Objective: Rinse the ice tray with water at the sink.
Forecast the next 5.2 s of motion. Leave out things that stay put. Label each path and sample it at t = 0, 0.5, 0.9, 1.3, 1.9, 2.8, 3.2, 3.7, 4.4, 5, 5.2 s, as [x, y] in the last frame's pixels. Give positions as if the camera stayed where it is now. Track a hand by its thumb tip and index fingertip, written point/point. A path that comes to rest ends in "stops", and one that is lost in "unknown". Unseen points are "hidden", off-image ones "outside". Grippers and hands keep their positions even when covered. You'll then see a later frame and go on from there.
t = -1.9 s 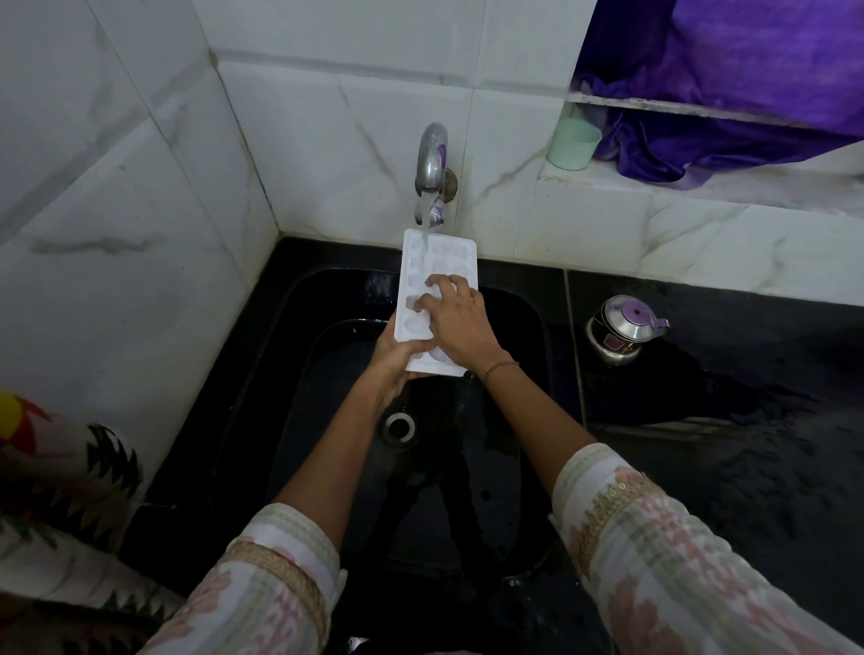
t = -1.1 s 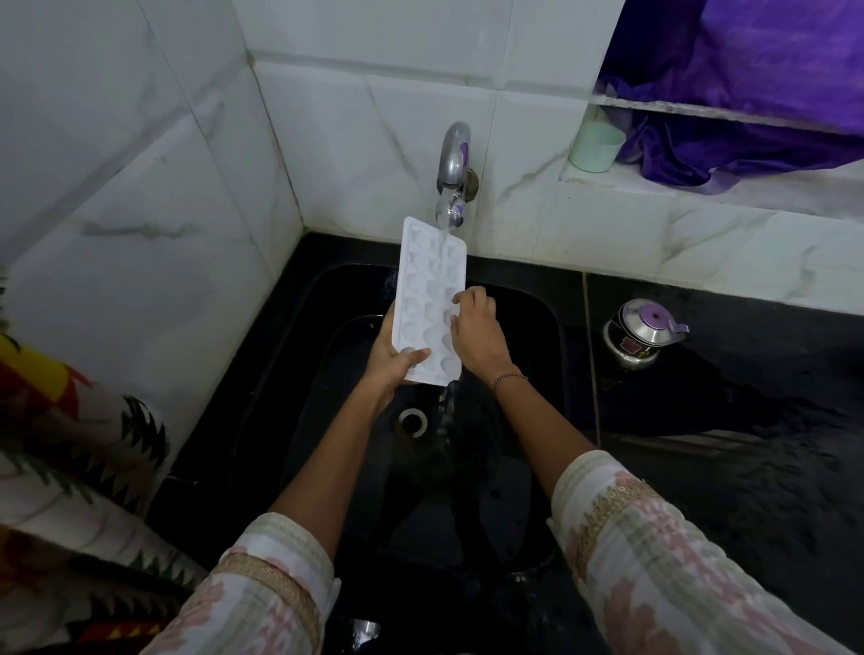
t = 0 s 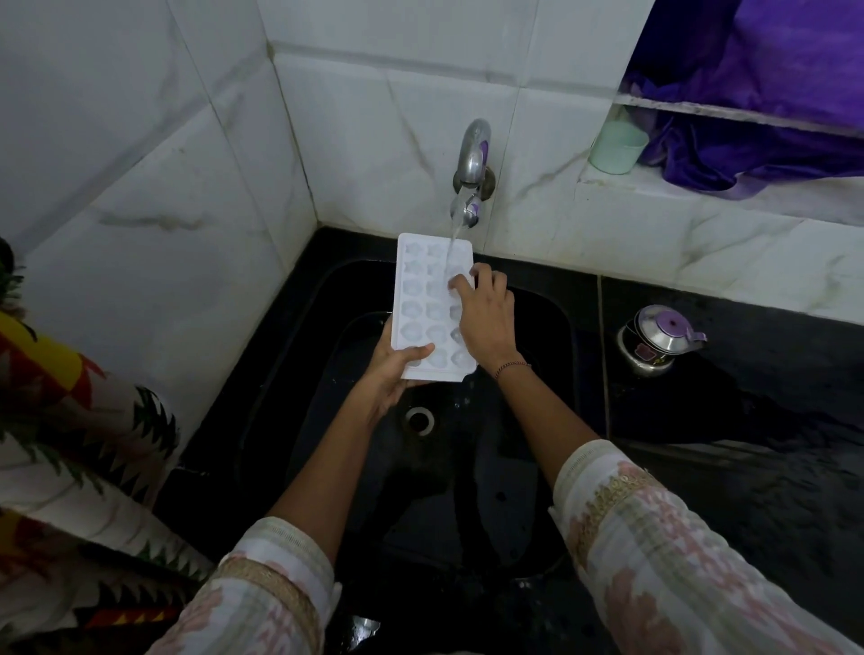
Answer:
white plastic ice tray: [433, 307] [453, 307] [456, 308] [463, 315] [427, 297] [419, 329] [424, 327] [429, 334] [437, 340] [455, 333] [457, 332]
left hand: [437, 346]/[420, 312] [453, 348]/[437, 311] [456, 347]/[443, 309] [463, 354]/[451, 313] [442, 349]/[423, 319] [423, 342]/[399, 320] [426, 339]/[402, 322] [431, 335]/[409, 323] [438, 339]/[427, 325] [455, 331]/[452, 323] [457, 331]/[455, 323]
right hand: [461, 325]/[457, 287] [473, 295]/[459, 284] [459, 304]/[446, 283] [460, 304]/[452, 288] [444, 329]/[476, 293] [444, 347]/[457, 334] [453, 317]/[453, 299] [460, 311]/[444, 298] [442, 306]/[454, 303] [443, 303]/[453, 294] [446, 300]/[459, 293]

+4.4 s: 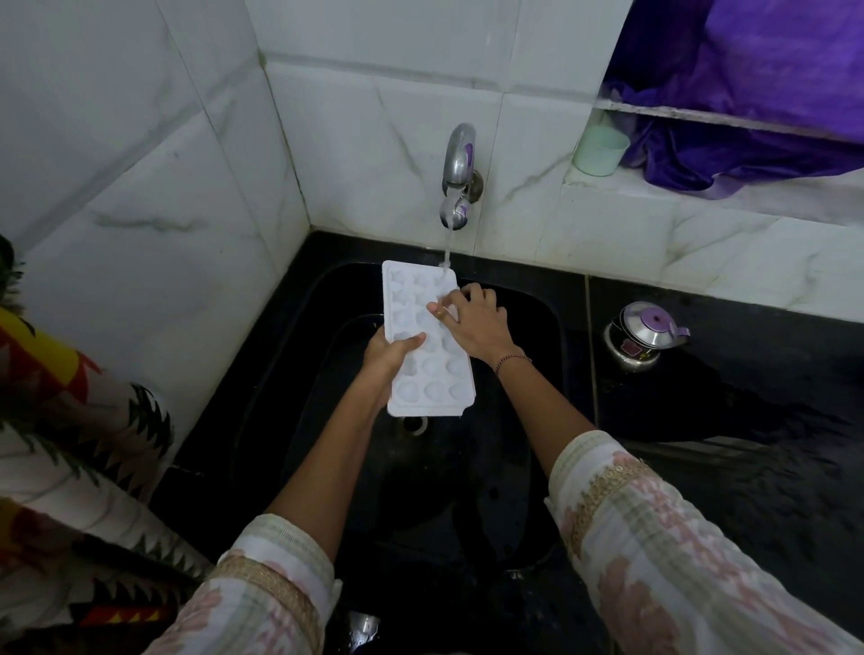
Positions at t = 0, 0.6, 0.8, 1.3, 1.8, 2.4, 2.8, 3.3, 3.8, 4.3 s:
white plastic ice tray: [428, 338] [446, 331] [447, 330] [455, 335] [450, 343] [440, 353] [430, 354] [428, 353] [421, 357] [431, 346]
left hand: [429, 337]/[418, 324] [445, 329]/[442, 321] [447, 328]/[446, 321] [454, 330]/[454, 325] [451, 339]/[451, 331] [438, 350]/[436, 339] [430, 351]/[427, 339] [428, 350]/[423, 337] [420, 356]/[414, 343] [386, 317]/[426, 332]
right hand: [432, 305]/[445, 303] [433, 301]/[444, 294] [436, 299]/[449, 293] [433, 294]/[443, 294] [433, 295]/[451, 282] [417, 297]/[426, 286] [434, 299]/[447, 289] [424, 300]/[428, 294] [423, 304]/[437, 301] [415, 306]/[427, 265]

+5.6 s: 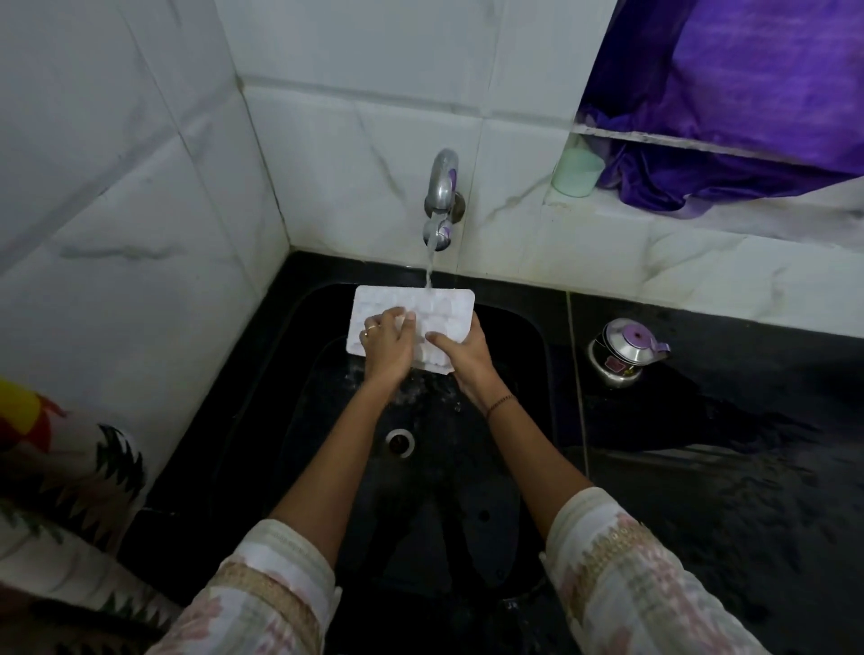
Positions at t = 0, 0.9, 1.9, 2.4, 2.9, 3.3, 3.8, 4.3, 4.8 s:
white plastic ice tray: [410, 327] [432, 323] [438, 334] [375, 336] [376, 333] [389, 315] [409, 304] [395, 327] [411, 329]
left hand: [408, 315]/[401, 310] [436, 296]/[445, 283] [362, 324]/[376, 329] [306, 357]/[318, 355] [320, 373]/[333, 371] [335, 364]/[348, 360] [352, 355]/[370, 353] [339, 370]/[349, 368] [343, 364]/[356, 361]
right hand: [425, 337]/[445, 309] [461, 323]/[479, 305] [490, 316]/[493, 311] [427, 286]/[426, 285] [422, 296]/[426, 281] [405, 308]/[413, 298] [381, 383]/[371, 367] [398, 324]/[403, 291] [375, 330]/[380, 298]

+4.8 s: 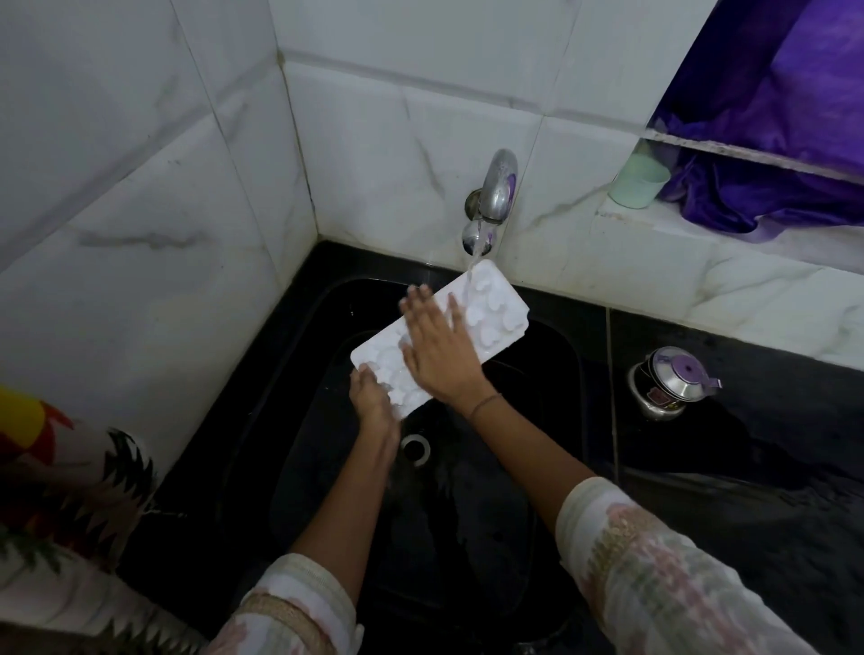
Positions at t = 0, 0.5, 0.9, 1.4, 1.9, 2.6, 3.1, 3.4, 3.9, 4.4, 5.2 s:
white plastic ice tray: [440, 338] [406, 347] [412, 355] [396, 340] [432, 352] [436, 367] [427, 353] [426, 349] [436, 368] [438, 409] [489, 454]
left hand: [365, 369]/[379, 366] [334, 367]/[347, 364] [332, 360]/[353, 365] [363, 317]/[367, 331] [381, 335]/[391, 334] [385, 348]/[392, 350] [375, 343]/[380, 342] [379, 342]/[380, 339] [352, 366]/[353, 363] [357, 420]/[354, 411] [405, 454]/[399, 448]
right hand: [404, 338]/[411, 303] [436, 310]/[472, 275] [494, 294]/[481, 304] [467, 350]/[455, 361] [481, 242]/[490, 251] [486, 232]/[463, 236] [490, 300]/[504, 298] [498, 368]/[504, 376] [511, 382]/[519, 376] [521, 425]/[528, 419] [578, 483]/[594, 479]

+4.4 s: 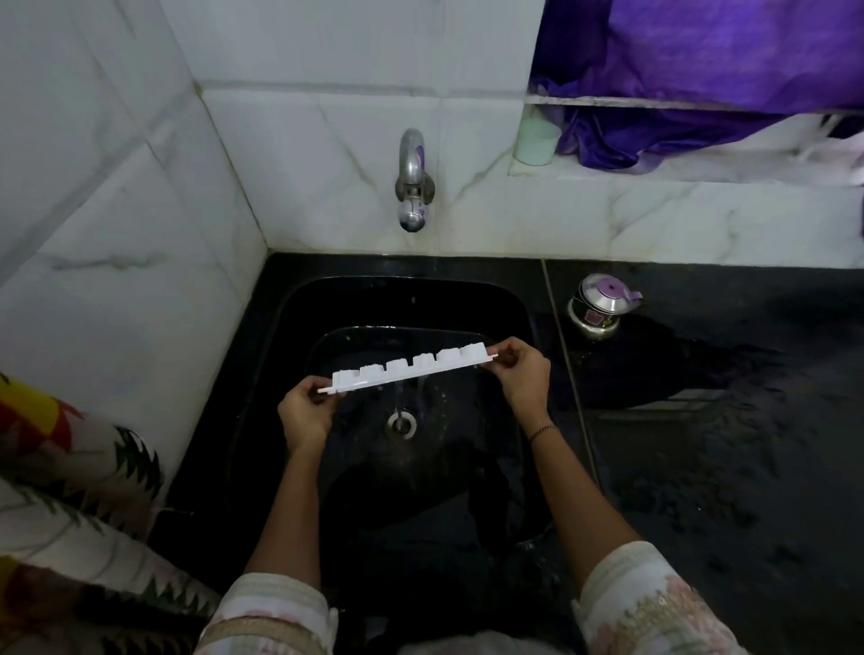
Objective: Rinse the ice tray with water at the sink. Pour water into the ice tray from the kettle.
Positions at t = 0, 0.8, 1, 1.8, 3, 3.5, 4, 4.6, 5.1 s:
white plastic ice tray: [409, 369] [461, 394] [479, 393] [639, 386] [643, 379] stops
small steel kettle: [601, 305] [601, 305] [601, 305] [601, 305] [602, 306] [603, 304] [625, 294] [660, 331] [656, 318]
left hand: [340, 399]/[336, 390] [389, 415]/[383, 411] [407, 412]/[398, 404] [565, 402]/[552, 397] [587, 292]/[568, 295] [581, 286]/[591, 289] [598, 277]/[608, 279] [577, 376]/[559, 364] [617, 395]/[563, 366]
right hand: [483, 365]/[488, 357] [540, 400]/[551, 391] [558, 400]/[569, 385] [708, 377]/[710, 371] [642, 281]/[632, 298] [622, 286]/[635, 297] [647, 270]/[673, 290] [681, 303]/[715, 325] [667, 288]/[703, 310]

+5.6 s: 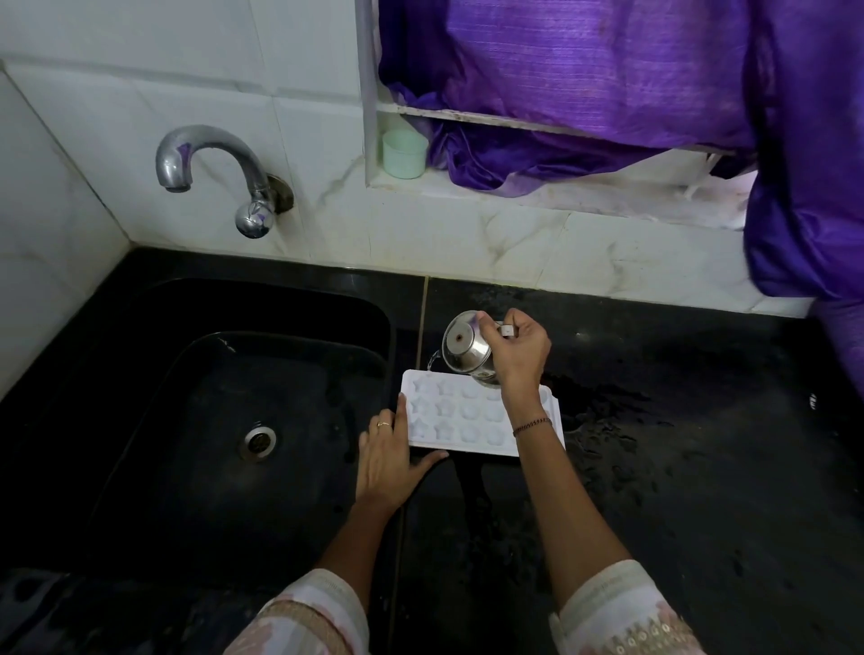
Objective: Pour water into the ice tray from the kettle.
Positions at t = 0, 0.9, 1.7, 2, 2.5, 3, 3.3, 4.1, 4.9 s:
small steel kettle: [474, 347] [477, 349] [505, 365] [504, 367] [504, 366] [517, 373] [525, 376] [522, 378] [538, 373]
right hand: [481, 314]/[507, 341] [488, 317]/[516, 345] [514, 335]/[538, 362] [511, 336]/[536, 366] [511, 337]/[537, 368] [533, 344]/[560, 376] [538, 347]/[562, 376] [528, 349]/[554, 379] [558, 343]/[580, 376]

